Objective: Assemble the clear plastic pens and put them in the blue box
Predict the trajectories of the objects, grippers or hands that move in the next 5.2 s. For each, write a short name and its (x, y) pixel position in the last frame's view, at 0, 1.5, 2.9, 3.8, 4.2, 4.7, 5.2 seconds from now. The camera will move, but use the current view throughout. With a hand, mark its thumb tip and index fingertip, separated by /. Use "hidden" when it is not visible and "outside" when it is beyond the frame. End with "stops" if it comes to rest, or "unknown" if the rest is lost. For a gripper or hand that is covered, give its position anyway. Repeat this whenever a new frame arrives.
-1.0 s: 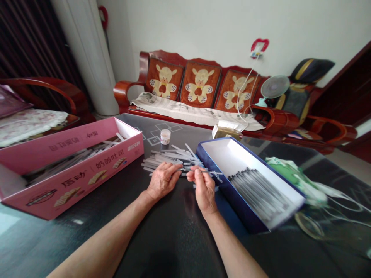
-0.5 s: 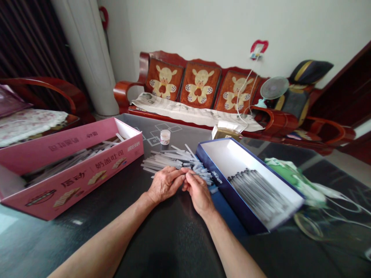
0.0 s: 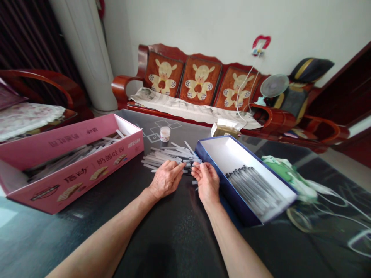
left hand: (182, 172)/(186, 164) (170, 162)/(172, 158) (179, 170)/(182, 168) (181, 172)/(184, 171) (181, 172)/(184, 171) (182, 174)/(185, 172) (181, 169)/(181, 164)
right hand: (201, 164)/(203, 164) (179, 171)/(176, 170) (187, 170)/(181, 168) (186, 170)/(185, 172) (186, 171)/(185, 172) (187, 169)/(186, 178) (193, 163)/(190, 172)

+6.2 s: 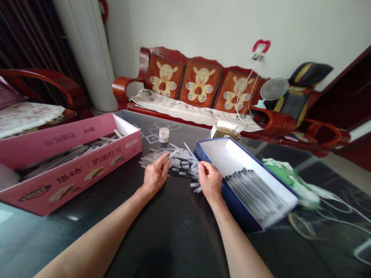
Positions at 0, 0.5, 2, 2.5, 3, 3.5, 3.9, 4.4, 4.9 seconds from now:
clear plastic pen: (169, 158) (172, 162) (178, 169) (177, 169) (178, 167) (179, 172) (256, 180) hidden hidden
left hand: (169, 161)/(170, 156) (172, 166)/(174, 162) (177, 172)/(180, 168) (177, 172)/(177, 175) (177, 169)/(176, 164) (177, 173)/(181, 160) (171, 167)/(172, 153) (158, 158)/(161, 152) (153, 156)/(155, 150)
right hand: (200, 165)/(198, 164) (203, 167)/(199, 164) (187, 166)/(187, 163) (185, 166)/(185, 163) (188, 166)/(190, 163) (186, 175)/(183, 174) (267, 182)/(263, 184) (218, 170)/(214, 170) (167, 176)/(167, 176)

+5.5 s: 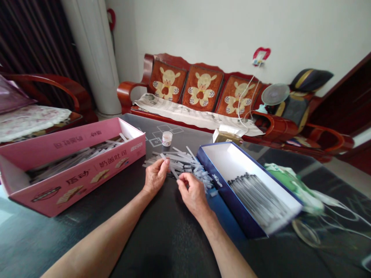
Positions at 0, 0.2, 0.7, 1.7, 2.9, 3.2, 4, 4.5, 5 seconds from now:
clear plastic pen: (170, 167) (161, 166) (176, 169) (180, 168) (175, 165) (175, 164) (178, 168) (178, 170) (180, 170)
left hand: (169, 161)/(170, 164) (163, 157)/(165, 156) (180, 174)/(181, 162) (181, 175)/(184, 168) (176, 170)/(178, 163) (175, 169)/(177, 163) (177, 172)/(183, 167) (182, 174)/(182, 169) (180, 174)/(185, 167)
right hand: (180, 180)/(178, 179) (197, 173)/(192, 172) (197, 183)/(193, 182) (197, 168)/(196, 166) (192, 181)/(191, 183) (198, 173)/(197, 172) (200, 172)/(197, 171) (194, 172)/(195, 167) (190, 179)/(188, 178)

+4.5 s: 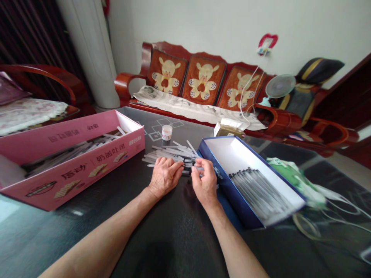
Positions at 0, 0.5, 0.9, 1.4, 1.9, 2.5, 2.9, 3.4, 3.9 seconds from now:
right hand: (195, 167)/(195, 161) (191, 174)/(188, 172) (191, 169)/(189, 168) (191, 166)/(192, 163) (189, 167)/(189, 164) (187, 168)/(186, 165) (192, 167)/(189, 168) (189, 170)/(187, 170) (190, 169)/(189, 176)

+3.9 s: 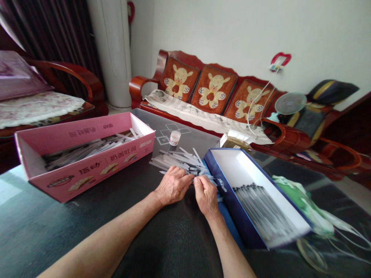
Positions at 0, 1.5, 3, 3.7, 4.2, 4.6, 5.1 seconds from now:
clear plastic pen: (183, 175) (181, 165) (180, 167) (180, 168) (181, 167) (184, 170) (187, 174)
left hand: (191, 182)/(193, 178) (184, 169)/(186, 171) (181, 170)/(182, 166) (181, 170)/(182, 167) (182, 172)/(184, 168) (184, 174)/(187, 171) (186, 177)/(189, 173)
right hand: (197, 178)/(194, 185) (178, 188)/(176, 194) (194, 180)/(191, 178) (192, 181)/(192, 179) (200, 177)/(197, 167) (200, 174)/(202, 168) (197, 175)/(197, 170)

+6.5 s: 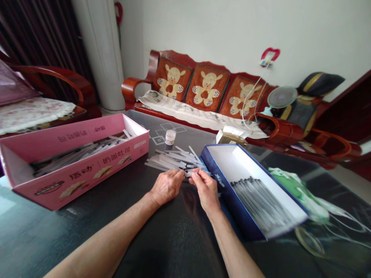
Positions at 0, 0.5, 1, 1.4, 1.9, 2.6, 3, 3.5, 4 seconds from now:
clear plastic pen: (185, 175) (186, 171) (237, 186) (275, 198) hidden hidden hidden hidden hidden
clear plastic pen: hidden hidden hidden hidden hidden hidden (162, 158) (166, 166) (168, 173)
left hand: (184, 177)/(183, 178) (184, 173)/(183, 167) (182, 173)/(184, 160) (173, 167)/(176, 157) (163, 160)/(166, 154) (155, 157)/(157, 152) (165, 157)/(165, 158) (164, 156)/(166, 159) (178, 162)/(180, 158)
right hand: (193, 172)/(191, 171) (197, 172)/(196, 170) (215, 174)/(213, 174) (283, 199)/(279, 202) (213, 185)/(209, 185) (181, 170)/(181, 171) (188, 171)/(187, 172) (188, 171)/(184, 170) (201, 180)/(197, 179)

